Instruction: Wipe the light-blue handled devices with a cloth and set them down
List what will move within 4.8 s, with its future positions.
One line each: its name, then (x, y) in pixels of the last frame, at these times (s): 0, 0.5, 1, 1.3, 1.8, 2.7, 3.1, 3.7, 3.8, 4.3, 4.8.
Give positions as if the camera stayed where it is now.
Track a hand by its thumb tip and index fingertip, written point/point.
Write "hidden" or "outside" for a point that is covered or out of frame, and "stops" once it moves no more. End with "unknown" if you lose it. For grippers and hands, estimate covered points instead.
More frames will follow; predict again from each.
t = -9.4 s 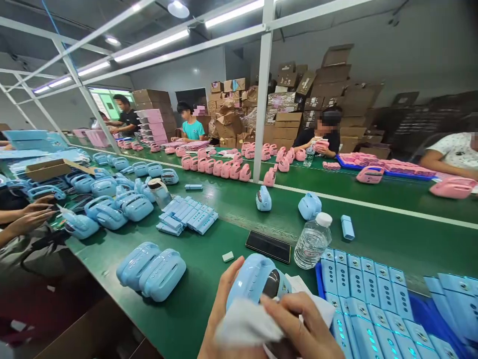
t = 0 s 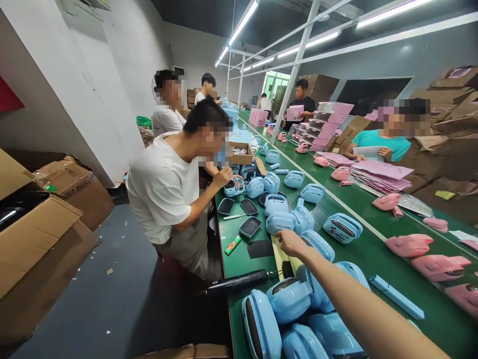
right hand: (273, 244)/(275, 239) (272, 249)/(275, 244) (294, 271)/(290, 267) unknown

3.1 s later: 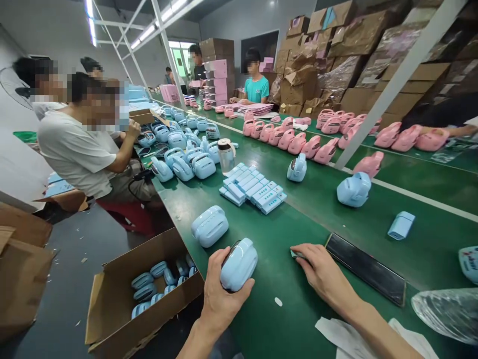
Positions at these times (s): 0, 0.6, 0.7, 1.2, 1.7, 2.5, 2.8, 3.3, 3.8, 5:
small green-and-white buffing block: (295, 253) (250, 259) (249, 257) (248, 266) (259, 256) (255, 262) (257, 260) (251, 269) (248, 270) (248, 263)
right hand: (298, 257)/(291, 252) (256, 267)/(246, 260) (256, 266)/(247, 260) (255, 266)/(245, 261) (262, 252)/(261, 245) (258, 260)/(256, 252) (265, 267)/(253, 255) (257, 274)/(250, 260) (255, 274)/(244, 265) (254, 277)/(241, 269)

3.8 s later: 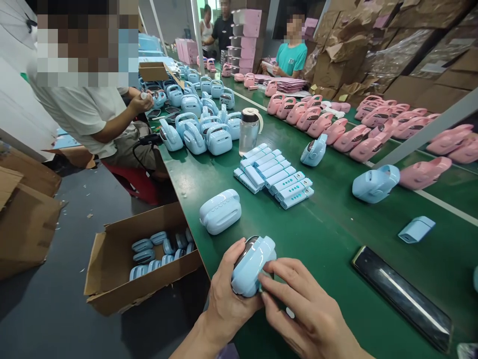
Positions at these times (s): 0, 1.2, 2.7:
small green-and-white buffing block: (264, 276) (266, 269) (299, 258)
right hand: (274, 284)/(263, 272) (273, 289)/(259, 279) (299, 267)/(293, 259)

